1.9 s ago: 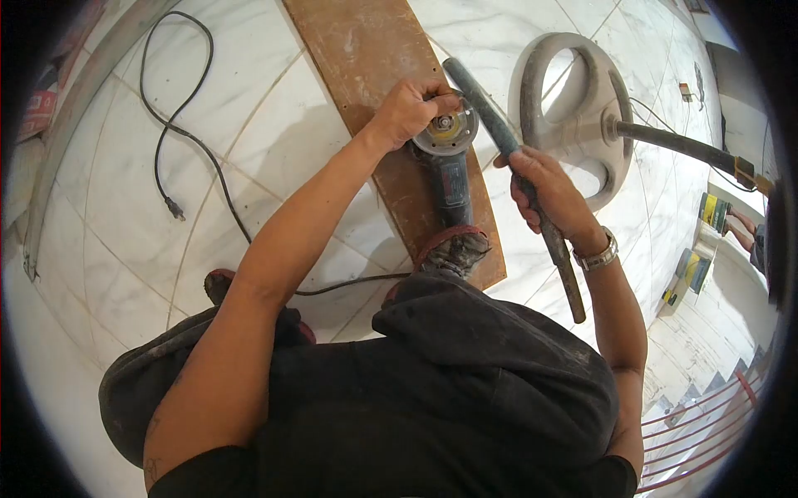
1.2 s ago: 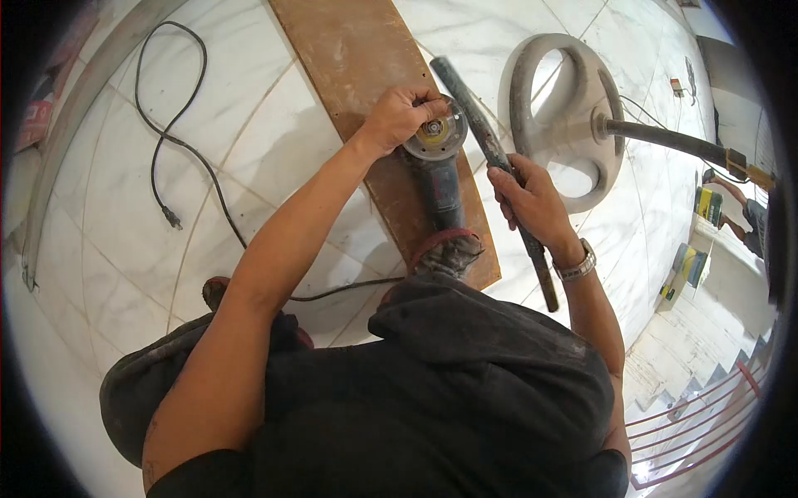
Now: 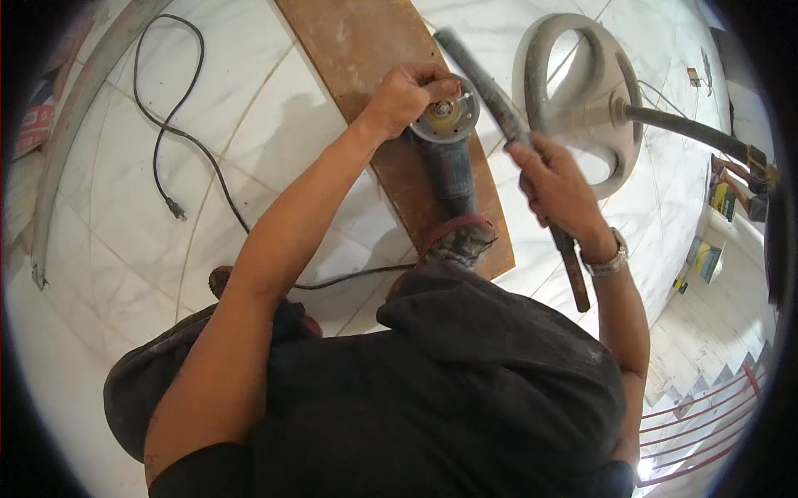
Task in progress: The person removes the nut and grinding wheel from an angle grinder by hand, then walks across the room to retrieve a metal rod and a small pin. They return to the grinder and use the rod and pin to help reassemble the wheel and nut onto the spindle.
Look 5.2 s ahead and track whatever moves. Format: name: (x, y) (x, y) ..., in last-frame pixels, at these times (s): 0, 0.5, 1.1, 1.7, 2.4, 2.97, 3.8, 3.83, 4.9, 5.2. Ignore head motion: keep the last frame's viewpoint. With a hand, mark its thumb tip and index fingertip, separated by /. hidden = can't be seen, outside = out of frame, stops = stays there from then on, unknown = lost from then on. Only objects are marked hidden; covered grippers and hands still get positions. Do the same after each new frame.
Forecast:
dark metal rod: (530, 159) (555, 140) (519, 163) (539, 150) (547, 148) (550, 136) (524, 163) (531, 158) (552, 141) (548, 144)
right hand: (519, 141)/(523, 161) (547, 121)/(543, 143) (506, 152)/(510, 170) (528, 137)/(528, 158) (537, 134)/(534, 152) (539, 130)/(535, 145) (514, 150)/(518, 164) (524, 143)/(525, 157) (547, 123)/(544, 147) (538, 130)/(539, 156)

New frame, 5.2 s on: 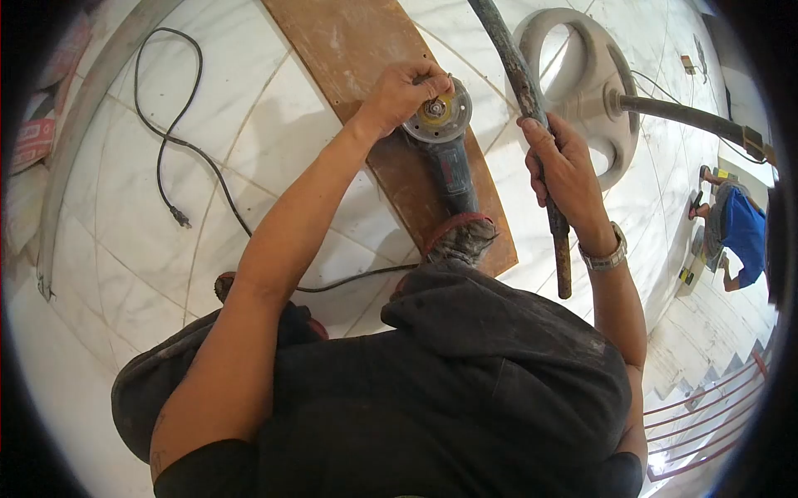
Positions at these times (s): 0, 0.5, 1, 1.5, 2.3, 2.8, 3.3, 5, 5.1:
dark metal rod: (540, 134) (546, 134) (558, 128) (517, 160) (534, 129) (502, 80) (478, 68) hidden (514, 55)
small thin metal pin: (450, 81) (453, 82) (454, 86) (451, 88) (369, 31) (331, 22) (345, 25) hidden hidden
left hand: (448, 81)/(448, 89) (449, 85)/(449, 93) (449, 86)/(449, 92) (451, 85)/(451, 93) (366, 33)/(372, 36) (323, 23)/(322, 16) (342, 35)/(341, 31) unknown
right hand: (528, 121)/(532, 147) (542, 124)/(535, 136) (543, 120)/(539, 135) (504, 148)/(512, 159) (523, 116)/(525, 136) (482, 81)/(501, 87) (464, 67)/(480, 73) unknown

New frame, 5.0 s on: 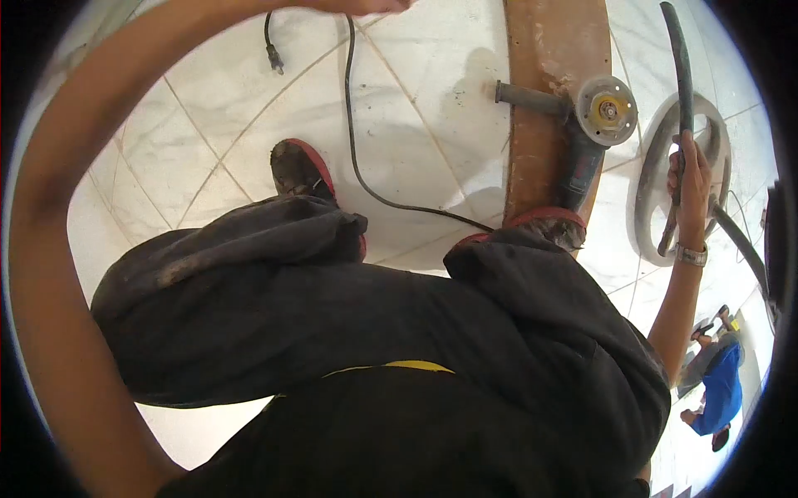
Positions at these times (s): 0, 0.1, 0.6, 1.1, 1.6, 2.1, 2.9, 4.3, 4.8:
dark metal rod: hidden (694, 125) (626, 64) (487, 0) (579, 112) (603, 175) (544, 217) (477, 32) (461, 49)

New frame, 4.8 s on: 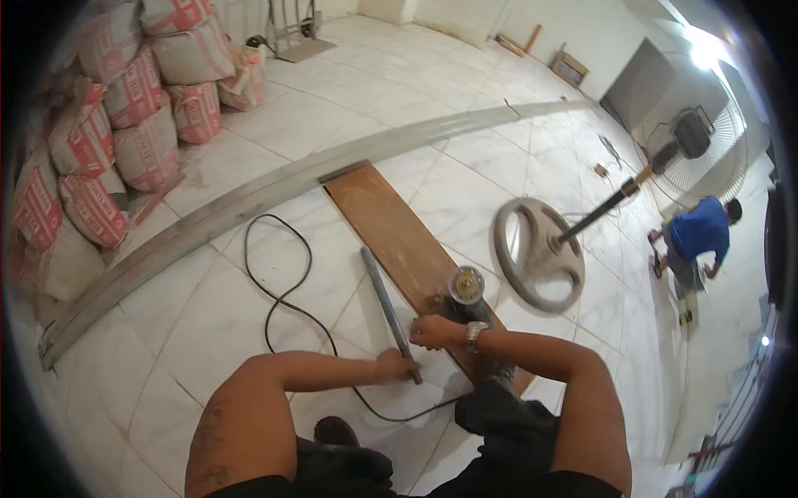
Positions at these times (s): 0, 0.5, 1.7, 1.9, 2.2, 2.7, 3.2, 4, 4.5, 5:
right hand: (412, 339)/(417, 338) (562, 424)/(565, 414) unknown

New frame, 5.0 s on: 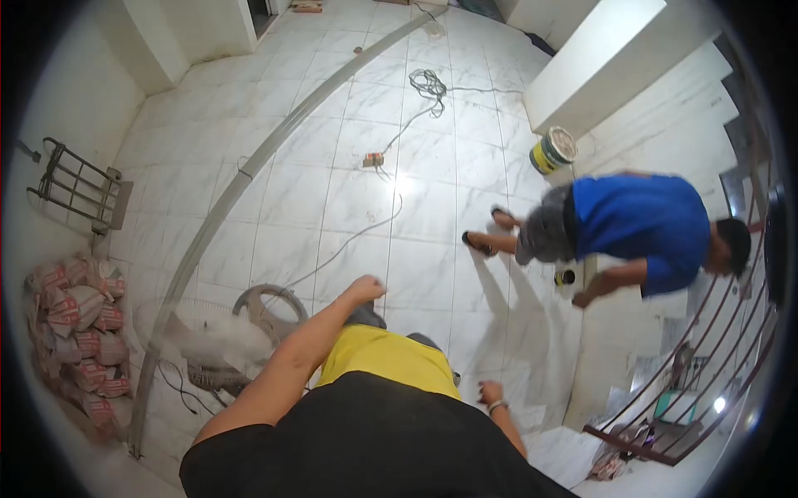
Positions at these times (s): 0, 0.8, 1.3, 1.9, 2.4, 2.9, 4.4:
left hand: (386, 293)/(378, 296) outside/(547, 3) outside (450, 26)/(449, 29) (488, 1)/(487, 3) (515, 9)/(514, 12) (580, 38)/(580, 38)
right hand: (476, 402)/(478, 385) (535, 107)/(534, 112) (521, 145)/(523, 149) (550, 45)/(549, 47) (533, 56)/(531, 55) (552, 56)/(550, 58) (621, 76)/(619, 77)

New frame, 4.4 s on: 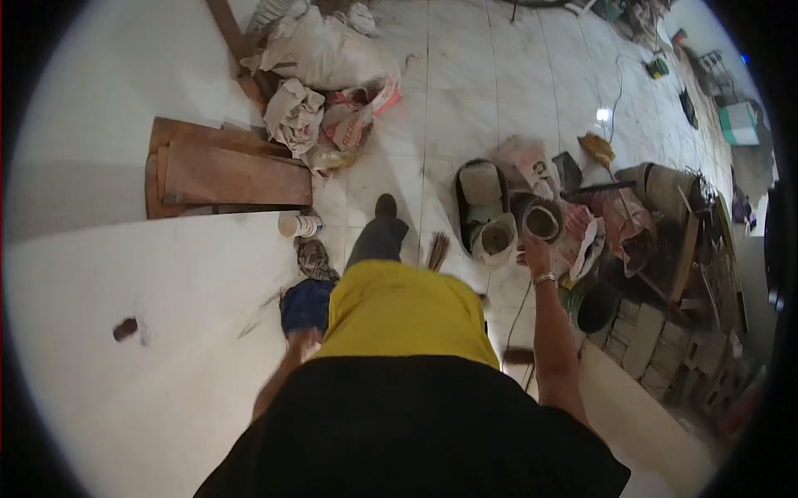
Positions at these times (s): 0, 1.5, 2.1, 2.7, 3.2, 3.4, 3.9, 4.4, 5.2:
left hand: (318, 335)/(315, 336) outside unknown
right hand: (523, 238)/(518, 239) (591, 117)/(587, 119) (615, 86)/(612, 87) (646, 44)/(644, 47) (639, 49)/(638, 52) (646, 33)/(645, 36) (634, 6)/(633, 9) (606, 23)/(604, 26) (571, 27)/(569, 30)

